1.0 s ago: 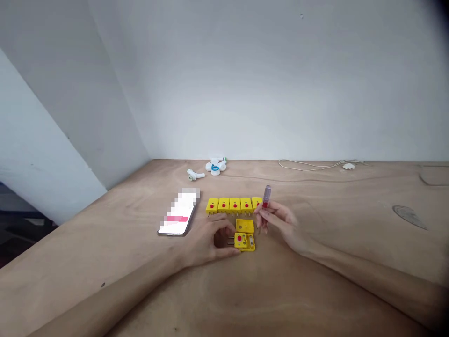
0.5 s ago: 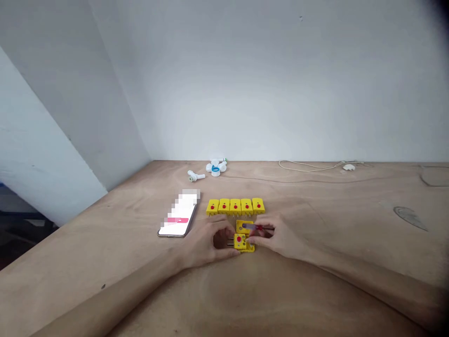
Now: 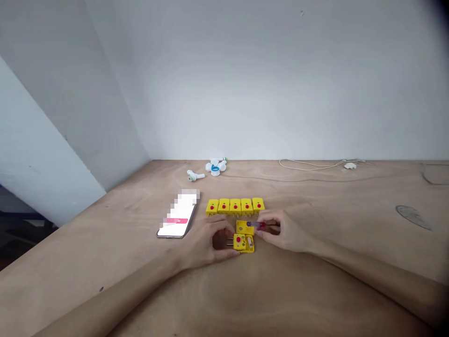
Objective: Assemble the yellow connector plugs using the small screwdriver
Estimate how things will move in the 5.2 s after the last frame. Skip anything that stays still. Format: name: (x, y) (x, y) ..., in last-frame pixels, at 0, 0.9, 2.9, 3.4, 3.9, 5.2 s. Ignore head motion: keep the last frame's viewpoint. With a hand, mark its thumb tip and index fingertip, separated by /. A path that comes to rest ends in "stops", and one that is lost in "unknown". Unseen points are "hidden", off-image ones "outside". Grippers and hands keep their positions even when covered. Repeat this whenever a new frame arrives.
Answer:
left hand: (238, 254)/(233, 241) (241, 252)/(243, 237) (240, 255)/(239, 239) (240, 255)/(240, 239) (241, 254)/(241, 239) (240, 251)/(236, 239)
right hand: (255, 233)/(253, 236) (261, 223)/(258, 223) (258, 226)/(256, 225) (257, 226)/(258, 224) (258, 226)/(258, 223) (249, 242)/(253, 238)

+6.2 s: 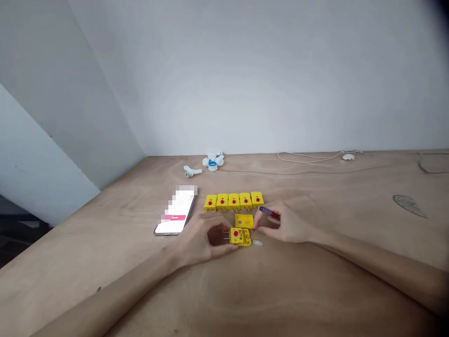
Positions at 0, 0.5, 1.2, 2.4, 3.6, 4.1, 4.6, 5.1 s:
small screwdriver with clear purple and red handle: (274, 215) (268, 205) (263, 211) (262, 206) (256, 228) (257, 223) stops
left hand: (237, 247)/(232, 235) (236, 248)/(231, 235) (241, 245)/(243, 231) (241, 247)/(243, 232) (241, 246)/(242, 231) (242, 247)/(245, 234) stops
right hand: (259, 228)/(256, 230) (261, 204)/(258, 207) (263, 213)/(257, 213) (256, 214)/(253, 212) (246, 232)/(248, 236) (247, 229)/(248, 233) (246, 231)/(246, 234) (248, 227)/(248, 230)

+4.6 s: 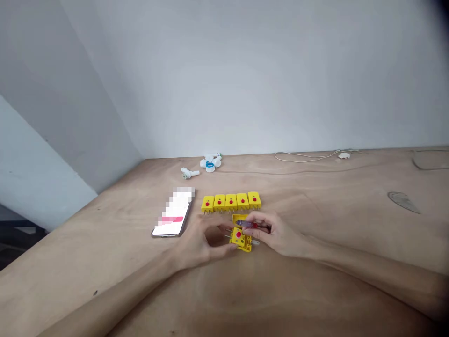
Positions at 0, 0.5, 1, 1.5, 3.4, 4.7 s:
small screwdriver with clear purple and red handle: (254, 225) (255, 221) (251, 227) (254, 221) (261, 215) (259, 209)
right hand: (244, 232)/(243, 234) (245, 228)/(246, 230) (247, 233)/(245, 235) (249, 226)/(249, 230) (256, 221)/(253, 219) (250, 218)/(248, 218)

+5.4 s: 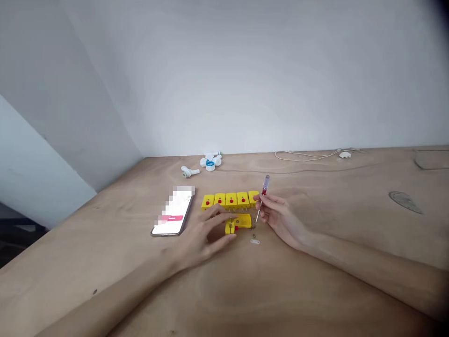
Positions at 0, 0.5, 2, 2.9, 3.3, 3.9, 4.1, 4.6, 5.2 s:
small screwdriver with clear purple and red handle: (263, 196) (263, 195) (271, 206) (271, 206) (272, 205) (271, 204) (270, 204) (265, 203) (259, 208)
open yellow plug body with red button: (232, 227) (232, 228) (227, 230) (227, 234) (238, 237) (235, 237) (230, 239) stops
left hand: (232, 235)/(240, 220) (237, 237)/(237, 223) (235, 236)/(240, 223) (231, 238)/(234, 230) (236, 247)/(234, 235) (234, 244)/(229, 236) (223, 245)/(230, 234) (230, 254)/(216, 236) (231, 251)/(226, 234)
right hand: (260, 196)/(255, 199) (261, 197)/(256, 201) (268, 195)/(262, 212) (267, 194)/(262, 209) (266, 195)/(262, 209) (265, 196)/(261, 206) (267, 195)/(262, 197) (267, 193)/(259, 201) (261, 203)/(253, 205)

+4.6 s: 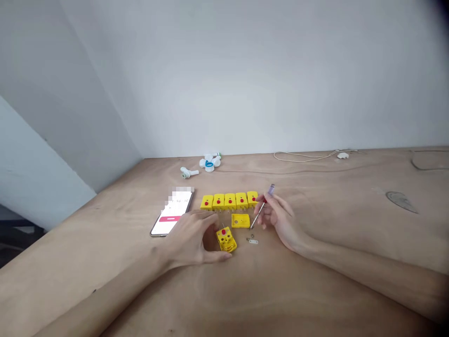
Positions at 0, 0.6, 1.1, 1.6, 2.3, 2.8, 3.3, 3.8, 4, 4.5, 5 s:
small screwdriver with clear purple and red handle: (264, 203) (257, 208) (258, 211) (259, 211) (256, 209) (258, 212) (261, 213) (267, 208) (258, 224) stops
open yellow plug body with red button: (226, 240) (229, 239) (231, 239) (232, 239) (232, 239) (232, 238) (233, 239) (234, 240) (235, 242) (234, 242) (230, 241)
left hand: (229, 254)/(215, 236) (230, 251)/(224, 234) (232, 253)/(225, 234) (233, 252)/(226, 233) (234, 253)/(226, 234) (235, 252)/(227, 233) (234, 253)/(228, 232) (234, 255)/(229, 234) (236, 257)/(232, 234) (235, 257)/(231, 237) (226, 254)/(233, 234)
right hand: (266, 194)/(257, 202) (260, 204)/(252, 205) (251, 214)/(252, 212) (255, 211)/(252, 211) (253, 209)/(252, 211) (249, 219)/(252, 212) (249, 219)/(250, 213) (252, 214)/(250, 218) (241, 233)/(245, 236) (243, 230)/(247, 234) (247, 231)/(251, 235)

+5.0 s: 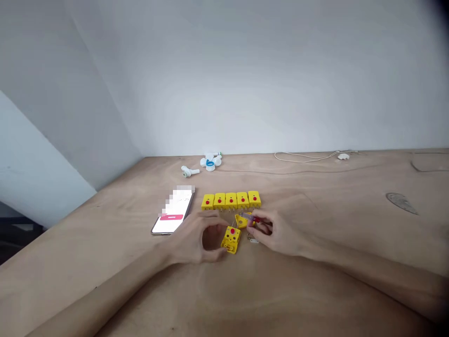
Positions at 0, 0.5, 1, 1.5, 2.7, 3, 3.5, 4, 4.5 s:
small screwdriver with clear purple and red handle: (256, 221) (257, 212) (256, 214) (255, 214) (262, 210) (262, 211) (259, 207) (255, 202) (259, 203)
left hand: (226, 253)/(234, 233) (219, 248)/(235, 236) (230, 253)/(231, 234) (232, 252)/(234, 237) (236, 248)/(240, 231) stops
right hand: (248, 230)/(252, 234) (250, 217)/(248, 222) (249, 219)/(246, 224) (249, 219)/(247, 223) (258, 214)/(254, 214) (256, 216)/(253, 214) (258, 210)/(249, 213) (256, 206)/(248, 211) (254, 209)/(246, 216)

